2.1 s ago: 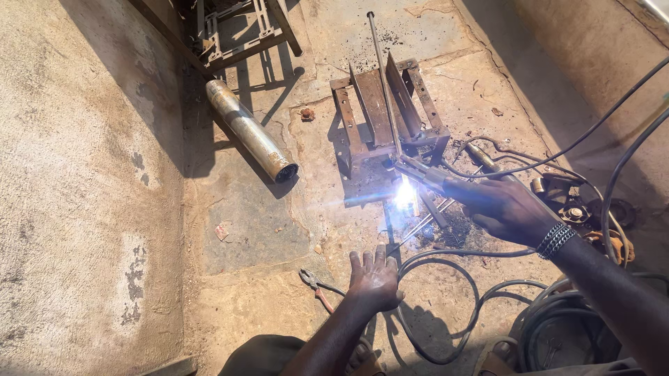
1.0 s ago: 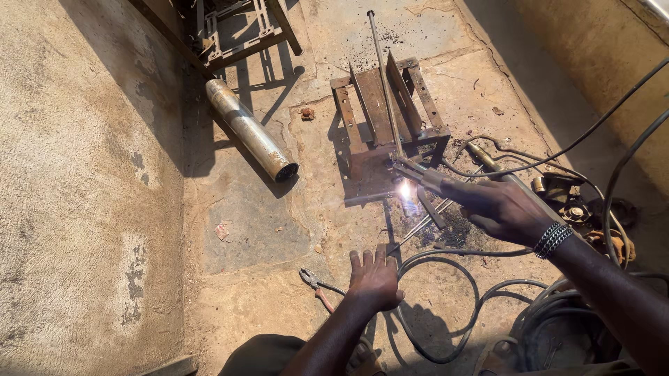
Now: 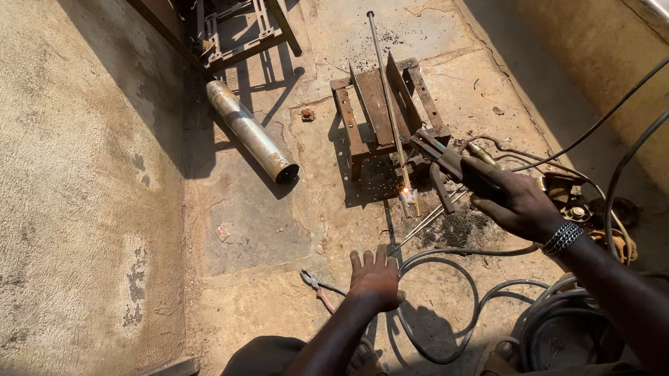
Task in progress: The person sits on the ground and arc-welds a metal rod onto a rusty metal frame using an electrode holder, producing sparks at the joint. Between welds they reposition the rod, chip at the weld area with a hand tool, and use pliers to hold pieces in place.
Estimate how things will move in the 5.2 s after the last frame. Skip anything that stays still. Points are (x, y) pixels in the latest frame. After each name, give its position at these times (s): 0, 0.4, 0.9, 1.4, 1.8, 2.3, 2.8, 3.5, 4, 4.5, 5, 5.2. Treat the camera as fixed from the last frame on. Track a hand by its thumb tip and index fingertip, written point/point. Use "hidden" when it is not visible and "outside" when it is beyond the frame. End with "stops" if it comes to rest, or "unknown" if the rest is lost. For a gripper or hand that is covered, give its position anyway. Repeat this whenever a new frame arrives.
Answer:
welding electrode holder: (465, 169) (513, 137) (637, 149) (621, 176) (641, 181) (532, 214) (357, 220) (299, 235) (306, 230) (280, 231) (273, 224) (275, 227)
pliers with one red handle: (318, 288) (318, 288) (318, 288) (318, 288) (318, 288) (318, 288) (318, 288) (318, 288) (318, 288) (332, 312) (348, 337) (474, 318)
left hand: (401, 295)/(388, 258) (401, 297)/(389, 261) (389, 285)/(372, 256) (388, 281)/(365, 255) (437, 276)/(426, 251) (481, 282)/(488, 248) (388, 280)/(374, 247) (338, 275)/(325, 253) (347, 262)/(330, 250) (314, 242)/(312, 240) (305, 233)/(300, 230) (308, 235)/(302, 230)
right hand: (473, 205)/(468, 158) (520, 186)/(533, 135) (610, 218)/(626, 190) (602, 217)/(601, 213) (619, 218)/(604, 201) (543, 285)/(555, 206) (473, 330)/(481, 246) (454, 289)/(461, 268) (442, 295)/(449, 293) (330, 317)/(323, 298) (365, 351)/(379, 351) (512, 315)/(509, 318)

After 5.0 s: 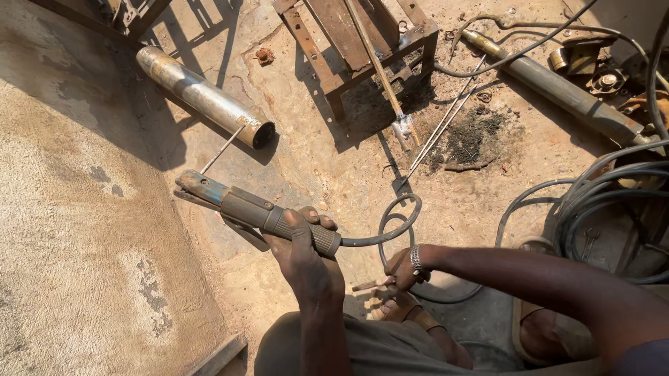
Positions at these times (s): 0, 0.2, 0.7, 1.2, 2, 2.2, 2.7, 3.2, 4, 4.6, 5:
welding electrode holder: (254, 212) (257, 213) (264, 197) (269, 196) (268, 198) (266, 198) (268, 203) (265, 201) (292, 184) (483, 87) (417, 159)
pliers with one red handle: (374, 286) (500, 236) (411, 78) (410, 70) (432, 67) (372, 9) (370, 36) (470, 111) (512, 133) stops
left hand: (292, 211)/(288, 206) (296, 212)/(289, 206) (296, 198)/(284, 188) (303, 199)/(291, 192) (303, 201)/(294, 195) (303, 201)/(291, 192) (306, 206)/(292, 196) (309, 206)/(296, 199) (340, 197)/(320, 185) (570, 273)/(478, 181) (477, 234)/(440, 184)
right hand: (396, 287)/(410, 283) (541, 217)/(537, 221) (425, 96)/(433, 83) (431, 86)/(435, 73) (449, 84)/(454, 70) (408, 57)/(394, 28) (411, 54)/(404, 23) (494, 138)/(498, 114) (459, 127)/(457, 101) (495, 176)/(487, 155) (453, 226)/(433, 174)

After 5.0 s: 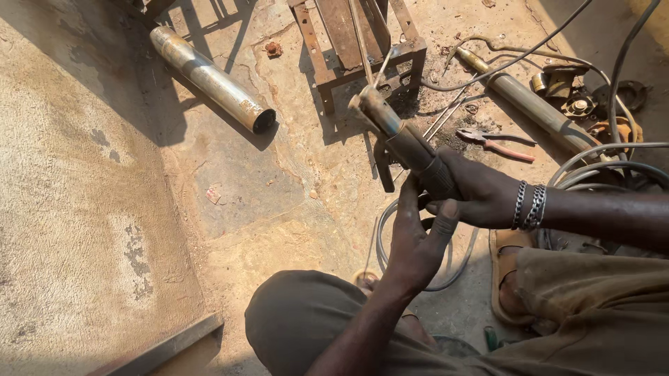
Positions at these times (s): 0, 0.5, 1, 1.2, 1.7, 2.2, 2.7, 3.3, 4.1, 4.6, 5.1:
welding electrode holder: (406, 144) (328, 213) (324, 212) (325, 207) (314, 211) (306, 216) (301, 216) (302, 215) (305, 212) (305, 214) (305, 208)
pliers with one red handle: (489, 143) (489, 143) (489, 143) (486, 143) (520, 49) (501, 83) (450, 96) (438, 106) (362, 162) (419, 39) (338, 27)
left hand: (452, 209)/(425, 169) (363, 207)/(349, 201) (362, 207)/(350, 202) (357, 198)/(349, 195) (342, 199)/(330, 199) (337, 205)/(325, 203) (333, 205)/(320, 204) (333, 206)/(320, 204) (335, 201)/(322, 201) (333, 201)/(321, 202) (328, 195)/(311, 197)
right hand: (433, 209)/(419, 161) (477, 192)/(470, 156) (523, 154)/(516, 137) (503, 180)/(507, 154) (474, 82)/(481, 86) (455, 125)/(470, 117) (422, 139)/(430, 132) (414, 147)/(420, 139) (358, 198)/(360, 187) (409, 103)/(419, 81) (384, 64)/(386, 25)

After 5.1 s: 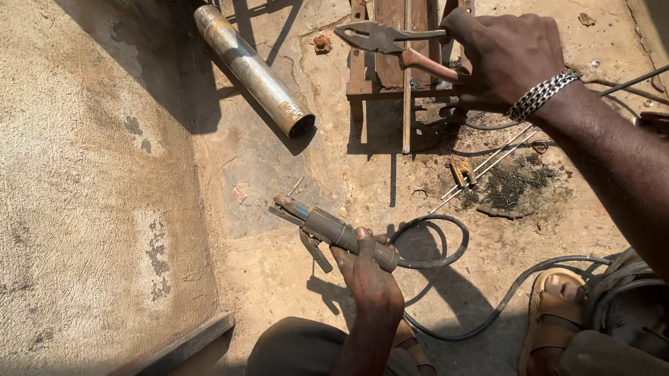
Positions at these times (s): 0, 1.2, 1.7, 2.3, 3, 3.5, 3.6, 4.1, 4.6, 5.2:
welding electrode holder: (332, 230) (352, 217) (461, 238) (419, 248) (416, 269) stops
pliers with one red handle: (406, 49) hidden (562, 200) (562, 200) (562, 200) (562, 200) (562, 200) (562, 200) (562, 200) (552, 191)
small U-shaped metal bracket: (463, 172) (463, 172) (463, 172) (463, 172) (463, 172) (463, 172) (463, 172) (480, 162) (498, 169) (483, 172)
rusty metal frame stand with attached rod: (406, 47) (406, 47) (406, 47) (406, 47) (415, 98) (427, 101) stops
left hand: (360, 230)/(341, 223) (384, 220)/(368, 212) (509, 318)/(483, 269) (338, 88)/(314, 76) (349, 81)/(359, 94) (319, 129)/(303, 123) (308, 158)/(291, 143) (365, 198)/(361, 189) (443, 219)/(447, 208) (409, 197)/(410, 183)
right hand: (449, 89)/(461, 45) (508, 193)/(516, 168) (497, 275)/(494, 249) (435, 268)/(445, 251) (474, 286)/(474, 271) (478, 182)/(483, 176) (470, 175)/(480, 165) (475, 166)/(472, 167) (522, 180)/(479, 159) (534, 198)/(578, 156)

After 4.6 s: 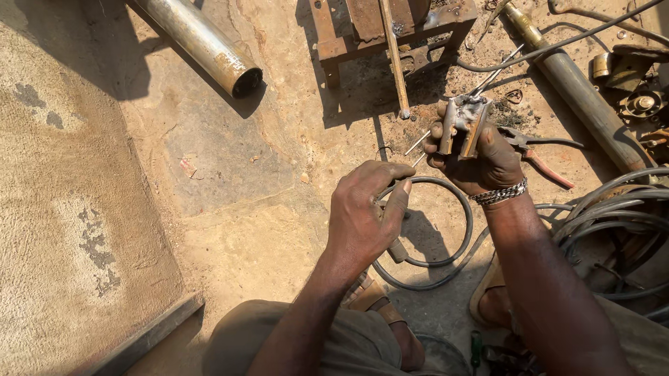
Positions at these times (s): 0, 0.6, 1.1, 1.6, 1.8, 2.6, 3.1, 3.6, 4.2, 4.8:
pliers with one red handle: (530, 149) (520, 138) (532, 141) (505, 138) (504, 135) (480, 136) (498, 147) (433, 171) (405, 171) (336, 119)
small U-shaped metal bracket: (464, 123) (447, 128) (447, 128) (447, 128) (445, 128) (437, 120) (450, 118) (393, 146) (372, 130) (337, 64)
left hand: (405, 184)/(409, 171) (366, 163)/(366, 146) (366, 161)/(366, 145) (367, 160)/(369, 143) (367, 158)/(368, 141) (368, 158)/(371, 143) (388, 169)/(392, 158) (461, 206)/(452, 181) (408, 195)/(427, 181) (342, 145)/(343, 130)
right hand: (490, 132)/(445, 110) (502, 146)/(547, 99) (536, 161)/(564, 131) (527, 163)/(512, 149) (530, 154)/(514, 142) (501, 160)/(489, 137) (506, 185)/(501, 175) (478, 211)/(425, 186) (445, 195)/(414, 176) (457, 138)/(446, 137)

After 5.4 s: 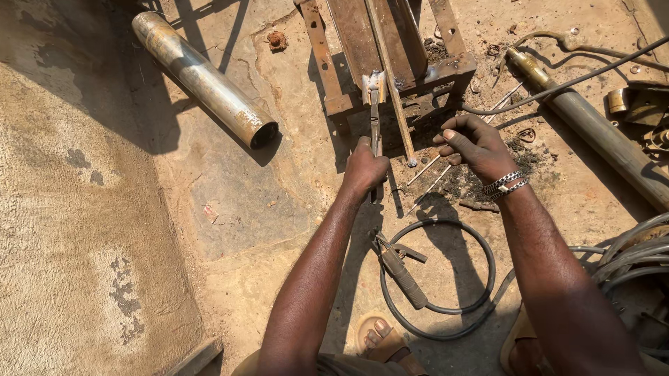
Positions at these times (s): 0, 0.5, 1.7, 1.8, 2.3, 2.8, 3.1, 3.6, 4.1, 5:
pliers with one red handle: (375, 127) (386, 126) (380, 128) (379, 126) (377, 127) (374, 132) (374, 134) (377, 139) (378, 127) (371, 108)
small U-shaped metal bracket: (373, 87) (377, 85) (372, 80) (372, 81) (371, 82) (371, 84) (371, 84) (371, 84) (370, 85) (364, 68)
left hand: (379, 161)/(372, 147) (400, 158)/(381, 152) (395, 160)/(394, 151) (392, 163)/(390, 156) (387, 162)/(385, 151) (391, 170)/(386, 161) (386, 172)/(384, 166) (390, 183)/(388, 174) (401, 172)/(396, 153) (381, 142)/(368, 136)
right hand: (448, 130)/(447, 126) (405, 89)/(393, 59) (452, 123)/(441, 83) (451, 123)/(443, 84) (453, 134)/(445, 92) (451, 142)/(443, 98) (447, 145)/(440, 103) (449, 147)/(444, 105) (445, 155)/(440, 117) (444, 164)/(430, 134)

